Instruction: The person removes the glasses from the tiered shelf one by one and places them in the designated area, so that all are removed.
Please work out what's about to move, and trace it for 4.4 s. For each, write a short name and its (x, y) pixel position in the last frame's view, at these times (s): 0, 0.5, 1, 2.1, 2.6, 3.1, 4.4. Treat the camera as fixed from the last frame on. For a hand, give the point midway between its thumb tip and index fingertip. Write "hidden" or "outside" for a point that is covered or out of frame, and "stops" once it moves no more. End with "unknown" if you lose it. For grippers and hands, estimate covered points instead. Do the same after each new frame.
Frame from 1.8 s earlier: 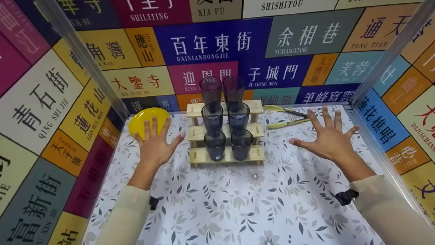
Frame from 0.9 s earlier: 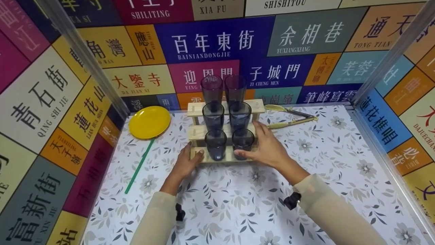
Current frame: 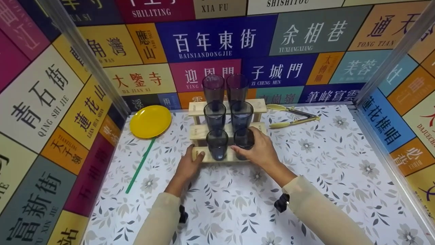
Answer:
blue-gray glass: (243, 142) (243, 143) (248, 142) (285, 132) stops
right hand: (243, 135) (243, 135) (247, 134) (286, 123) (291, 123) stops

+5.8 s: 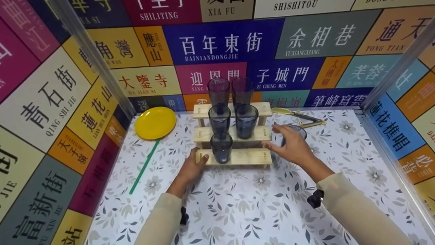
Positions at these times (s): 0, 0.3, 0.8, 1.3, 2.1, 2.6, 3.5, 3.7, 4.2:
blue-gray glass: (221, 148) (221, 148) (221, 148) (221, 146) (220, 146) (223, 146) (243, 146) (249, 145) (266, 144)
right hand: (271, 132) (256, 139) (236, 143) (226, 141) (222, 139) (225, 138) (244, 138) (249, 138) (267, 135)

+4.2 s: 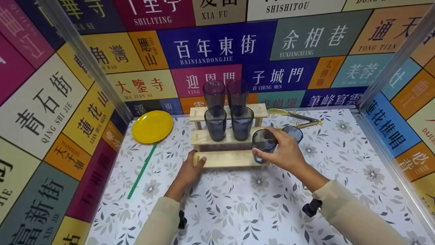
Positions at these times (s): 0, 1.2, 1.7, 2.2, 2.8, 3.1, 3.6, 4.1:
blue-gray glass: (263, 145) (297, 147) (309, 147) (315, 143) (312, 139) stops
right hand: (263, 136) (298, 138) (310, 138) (316, 133) (315, 128) (315, 128) (314, 128) (312, 128)

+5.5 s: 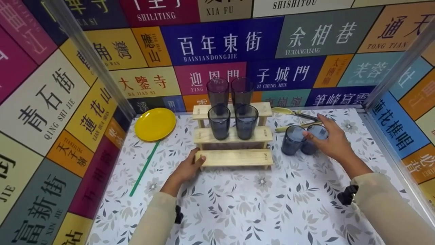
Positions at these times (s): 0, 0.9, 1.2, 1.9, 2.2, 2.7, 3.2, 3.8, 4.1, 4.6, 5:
blue-gray glass: (246, 122) (246, 122) (246, 122) (246, 122) (246, 122) (247, 122) (255, 121) (268, 123) (277, 126) (284, 133) (288, 137)
right hand: (315, 120) (267, 114) (255, 112) (248, 111) (247, 110) (247, 111) (255, 110) (269, 113) (277, 116) (285, 122) (289, 127)

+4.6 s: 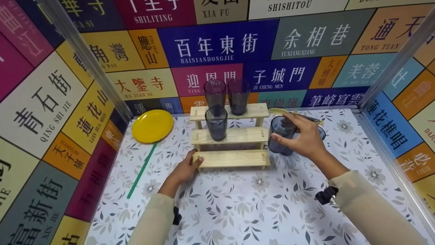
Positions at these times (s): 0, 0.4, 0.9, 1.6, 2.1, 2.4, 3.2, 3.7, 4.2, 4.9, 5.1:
blue-gray glass: (281, 133) (285, 138) (290, 142) (294, 150) (296, 154) (296, 158) (295, 157) (295, 157) (295, 157) (291, 156) (291, 156)
right hand: (282, 123) (285, 127) (290, 135) (294, 143) (298, 146) (297, 151) (297, 150) (298, 149) (300, 147) (286, 131) (275, 127)

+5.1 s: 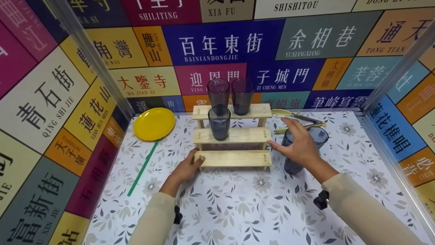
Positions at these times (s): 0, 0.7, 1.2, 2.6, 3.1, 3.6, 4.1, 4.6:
blue-gray glass: (219, 122) (219, 122) (219, 122) (220, 123) (221, 125) (224, 126) (229, 125) (243, 125)
right hand: (278, 128) (241, 119) (226, 116) (222, 112) (222, 114) (223, 115) (229, 114) (242, 115)

